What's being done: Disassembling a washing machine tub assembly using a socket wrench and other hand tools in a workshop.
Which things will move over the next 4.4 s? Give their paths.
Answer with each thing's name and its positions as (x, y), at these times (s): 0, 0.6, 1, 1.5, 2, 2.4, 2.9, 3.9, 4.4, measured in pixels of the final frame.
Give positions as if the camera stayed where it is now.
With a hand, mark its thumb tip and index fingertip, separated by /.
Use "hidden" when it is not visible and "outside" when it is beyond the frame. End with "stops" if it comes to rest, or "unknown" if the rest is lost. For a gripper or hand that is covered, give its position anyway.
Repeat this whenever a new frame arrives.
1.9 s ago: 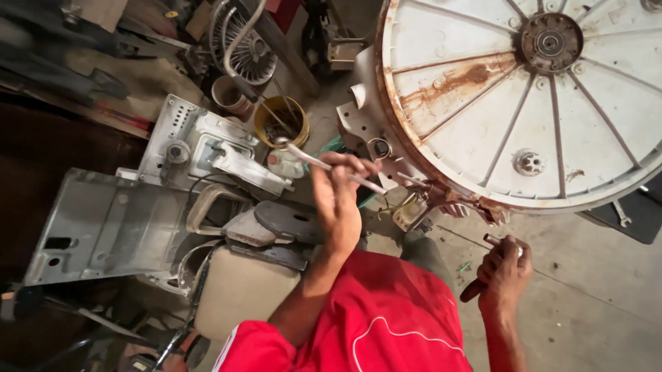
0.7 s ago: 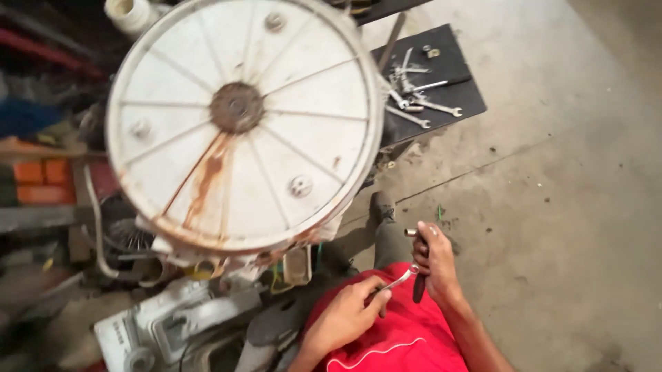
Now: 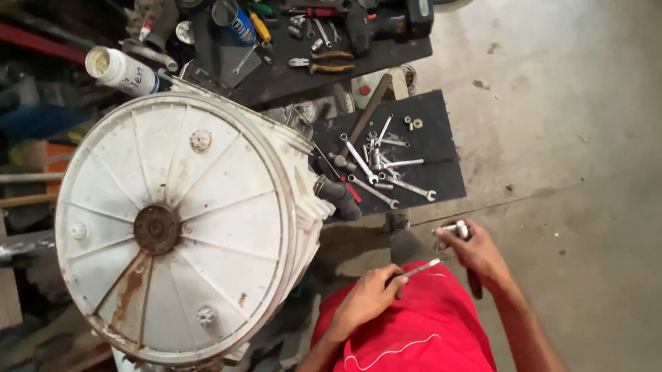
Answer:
ratchet wrench with dark red handle: (469, 258) (491, 179) (449, 166) (444, 159) (434, 175) (443, 168) (447, 141) (420, 159) (427, 150)
long silver ring spanner: (414, 272) (398, 172) (408, 157) (404, 168) (397, 162) (404, 161) (406, 148) (412, 146) (412, 146)
left hand: (403, 278)/(400, 287) (412, 179)/(406, 174) (418, 192)/(425, 172) (401, 200)/(405, 193) (377, 219)/(380, 215) (380, 228)/(383, 224) (381, 215)/(383, 213) (405, 199)/(402, 178) (403, 190)/(401, 176)
right hand: (437, 232)/(442, 235) (461, 153)/(465, 156) (418, 177)/(424, 168) (423, 172)/(427, 161) (417, 187)/(425, 172) (426, 178)/(432, 164) (429, 149)/(436, 137) (407, 168)/(405, 153) (419, 158)/(414, 147)

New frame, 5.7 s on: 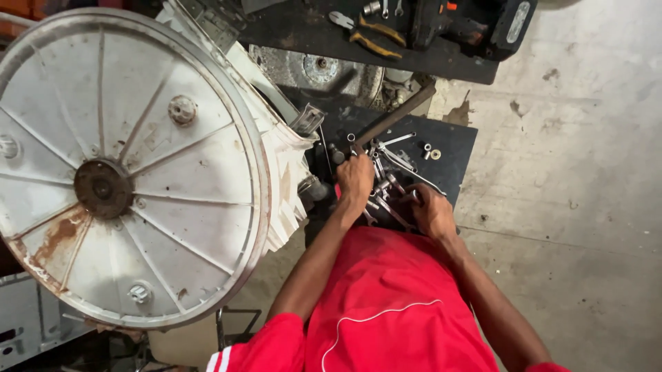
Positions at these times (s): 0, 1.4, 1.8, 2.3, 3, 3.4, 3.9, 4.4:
ratchet wrench with dark red handle: (419, 198) (400, 270) (296, 351) outside outside outside outside (329, 320)
long chrome socket: hidden (332, 285) (239, 360) outside (145, 347) (142, 371) (227, 330) (308, 290)
left hand: (365, 164)/(362, 157) (315, 288)/(322, 276) outside/(245, 342) outside (140, 363)/(150, 351) outside/(102, 371) outside outside/(179, 365)
right hand: (413, 200)/(408, 189) (374, 258)/(374, 262) (269, 348)/(270, 325) outside/(186, 371) (143, 355)/(153, 341) outside/(141, 363) outside/(160, 366) (314, 302)/(313, 299)

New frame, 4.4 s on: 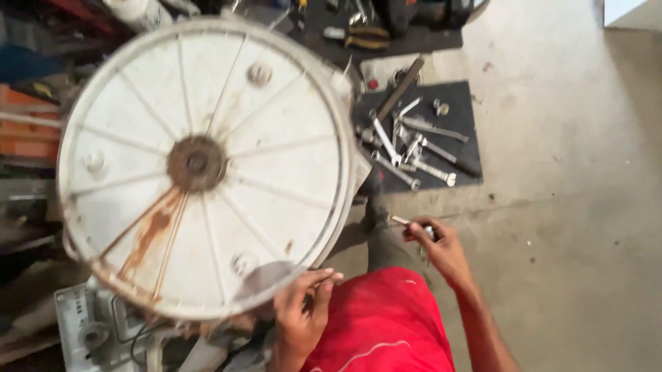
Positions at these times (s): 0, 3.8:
small silver combination wrench: (277, 21) outside
left hand: (329, 282)/(331, 273) (329, 216)/(317, 218)
right hand: (412, 226)/(407, 230) outside

